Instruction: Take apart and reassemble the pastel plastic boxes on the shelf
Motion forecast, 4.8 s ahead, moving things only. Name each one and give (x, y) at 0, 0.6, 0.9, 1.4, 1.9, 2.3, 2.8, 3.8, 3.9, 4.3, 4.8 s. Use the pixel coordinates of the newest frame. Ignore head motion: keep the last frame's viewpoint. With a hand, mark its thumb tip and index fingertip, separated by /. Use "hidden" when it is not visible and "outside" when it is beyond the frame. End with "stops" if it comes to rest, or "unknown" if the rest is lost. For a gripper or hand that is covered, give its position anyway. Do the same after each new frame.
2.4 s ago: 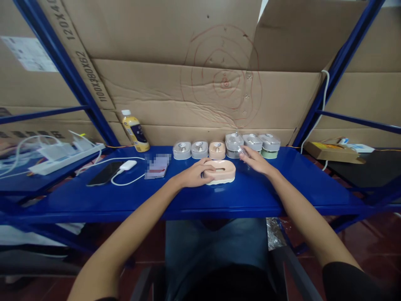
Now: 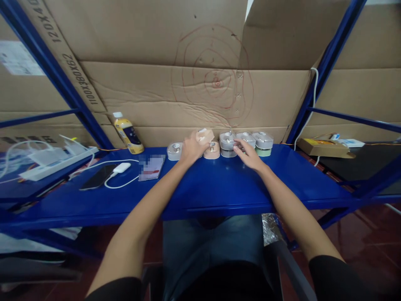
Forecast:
peach soap box: (205, 136) (213, 140) stops
gray soap box: (191, 150) (191, 150) (196, 151) (209, 177) (213, 176) (208, 165) (204, 160) (209, 172) stops
clear plastic lid: hidden hidden hidden (215, 170) (224, 158) (237, 155) (238, 157) (215, 168) stops
cream soap box base: hidden hidden hidden hidden (217, 184) (215, 171) (211, 176) (214, 182) hidden hidden hidden
left hand: (209, 145)/(197, 134) (219, 151)/(201, 134) (208, 161)/(198, 147) (210, 187)/(213, 174) (210, 185)/(212, 161) (204, 172)/(207, 167) (199, 167)/(202, 163) (210, 183)/(205, 159) (211, 183)/(204, 157) (213, 182)/(205, 156) (213, 183)/(207, 154)
right hand: (232, 148)/(231, 140) (234, 147)/(230, 145) (233, 148)/(228, 148) (217, 184)/(212, 155) (222, 168)/(221, 151) (228, 156)/(230, 148) (229, 156)/(230, 149) (215, 184)/(209, 160) stops

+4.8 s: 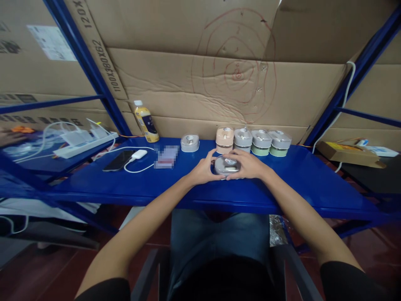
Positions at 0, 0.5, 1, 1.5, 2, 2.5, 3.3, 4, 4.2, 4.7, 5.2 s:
gray soap box: (226, 166) (227, 166) (211, 166) (209, 145) stops
gray soap box: (190, 143) (190, 143) (190, 143) (190, 143) (189, 145) (225, 173) (230, 167) (228, 163) (230, 167) stops
clear plastic lid: hidden hidden hidden hidden hidden (225, 169) (255, 152) (257, 150) (252, 153) (230, 163) (228, 163)
left hand: (225, 178)/(220, 149) (226, 176)/(222, 156) (208, 175)/(209, 159) (209, 150)/(204, 143) (198, 156)/(195, 145) (219, 183)/(223, 173) (224, 175)/(228, 168) (221, 172)/(224, 165) (224, 177)/(227, 167) (228, 179)/(222, 150) (227, 179)/(226, 155)
right hand: (226, 180)/(220, 157) (230, 179)/(223, 153) (226, 171)/(228, 146) (229, 164)/(230, 152) (230, 162)/(230, 154) (225, 187)/(220, 155) (247, 156)/(244, 148) (249, 146)/(248, 143) (244, 152)/(244, 145) (229, 178)/(222, 156) (227, 178)/(220, 157)

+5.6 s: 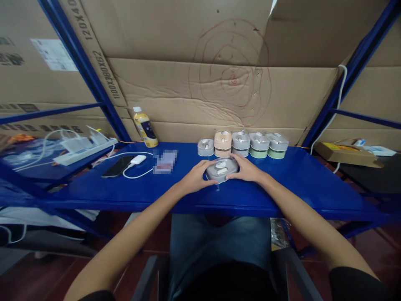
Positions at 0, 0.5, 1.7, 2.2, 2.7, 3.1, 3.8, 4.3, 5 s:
peach soap box: (222, 140) (222, 140) (222, 140) (223, 140) (208, 140) stops
peach soap box: (222, 154) (222, 154) (222, 154) (223, 153) (209, 153) stops
gray soap box: (206, 147) (206, 147) (206, 147) (207, 152) (192, 152) stops
gray soap box: (221, 171) (189, 156) (207, 137) (205, 140) (190, 140) stops
gray soap box: (241, 140) (241, 140) (241, 140) (241, 140) (226, 140) stops
gray soap box: (241, 153) (241, 153) (241, 153) (241, 153) (226, 153) stops
gray soap box: (259, 141) (259, 141) (259, 141) (259, 142) (244, 140) stops
green soap box: (258, 154) (258, 154) (258, 154) (259, 154) (243, 153) stops
gray soap box: (278, 142) (278, 142) (278, 142) (278, 142) (261, 141) (263, 140) (227, 169) (228, 171) (205, 158)
green soap box: (276, 154) (276, 154) (276, 154) (277, 154) (260, 153) (260, 150) stops
clear plastic lid: hidden hidden hidden hidden hidden hidden (229, 166) (237, 159) (251, 165)
left hand: (217, 183)/(218, 163) (195, 165)/(184, 158) (213, 139)/(200, 131) (203, 135)/(198, 137) (186, 135)/(184, 139) (183, 135)/(176, 134) (225, 182)/(224, 154) (225, 181)/(227, 159) (201, 164)/(198, 163)
right hand: (225, 181)/(224, 154) (233, 161)/(234, 155) unknown

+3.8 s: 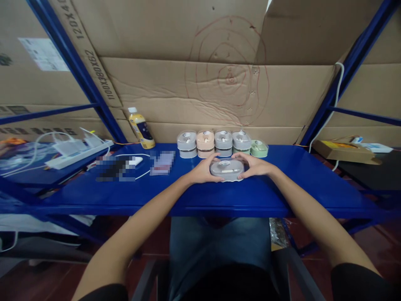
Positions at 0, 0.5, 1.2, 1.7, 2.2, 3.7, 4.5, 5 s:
gray soap box: (226, 169) (227, 171) (204, 158) (217, 158) (226, 171) (278, 149) (274, 147) (274, 147)
green soap box: (259, 149) (259, 149) (259, 149) (259, 149) (259, 149) (259, 149) (265, 162) (228, 178)
clear plastic lid: (228, 166) (236, 158) (250, 164) (250, 161) (232, 163) hidden hidden hidden
left hand: (224, 182)/(223, 154) (225, 182)/(226, 159) (199, 164)/(197, 164) (214, 168)/(212, 164) (227, 181)/(223, 157) (223, 183)/(223, 164) (222, 182)/(223, 166) (223, 192)/(226, 160)
right hand: (238, 180)/(229, 160) (234, 167)/(232, 152) (251, 176)/(246, 160) (248, 172)/(246, 157) (233, 176)/(226, 155) (278, 143)/(284, 144) (256, 155)/(269, 149) (231, 175)/(227, 151)

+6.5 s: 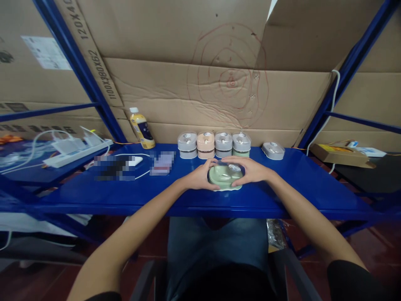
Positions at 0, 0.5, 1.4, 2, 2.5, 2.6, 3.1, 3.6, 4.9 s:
gray soap box: (241, 141) (241, 141) (241, 141) (239, 141) (232, 153) (226, 165) (220, 172) (221, 169) (220, 172)
green soap box: (224, 176) (224, 179) (258, 155) (257, 150) stops
clear plastic lid: hidden hidden hidden hidden hidden hidden (222, 167) (240, 159) (222, 169)
left hand: (220, 191)/(221, 162) (220, 193)/(222, 160) (217, 177)/(216, 164) (217, 177)/(216, 165) (219, 176)/(214, 153) (218, 179)/(215, 152) (221, 186)/(221, 159) (218, 176)/(221, 171) (220, 187)/(217, 156)
right hand: (232, 188)/(219, 162) (227, 193)/(213, 169) (261, 164)/(256, 150) (234, 146)/(244, 136) (240, 157)/(236, 145) (235, 171)/(227, 157) (221, 183)/(217, 160) (235, 164)/(235, 158) (219, 183)/(216, 162)

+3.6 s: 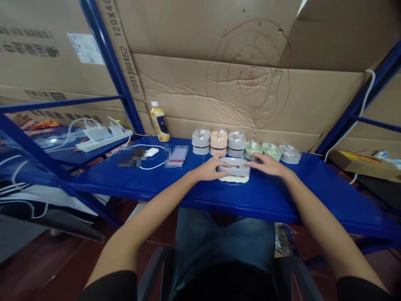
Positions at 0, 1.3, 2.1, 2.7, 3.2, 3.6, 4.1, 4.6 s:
gray soap box: (234, 166) (233, 170) (252, 155) (288, 144) (293, 146) stops
green soap box: (253, 150) (253, 150) (253, 150) (253, 150) (256, 149) (267, 171) (239, 171) (231, 154)
clear plastic lid: (252, 159) (234, 167) hidden hidden hidden hidden hidden hidden
clear plastic lid: hidden hidden hidden hidden hidden (258, 167) (253, 153) (251, 164)
left hand: (229, 174)/(232, 169) (230, 185)/(229, 154) (228, 172)/(225, 151) (228, 171)/(225, 156) (227, 171)/(224, 158) (228, 173)/(226, 157) (228, 184)/(234, 169) (218, 159)/(221, 159)
right hand: (247, 163)/(247, 158) (230, 181)/(228, 159) (251, 165)/(249, 144) (281, 145)/(303, 141) (244, 156)/(250, 144) (242, 163)/(255, 153) (244, 162)/(244, 143) (249, 175)/(246, 158)

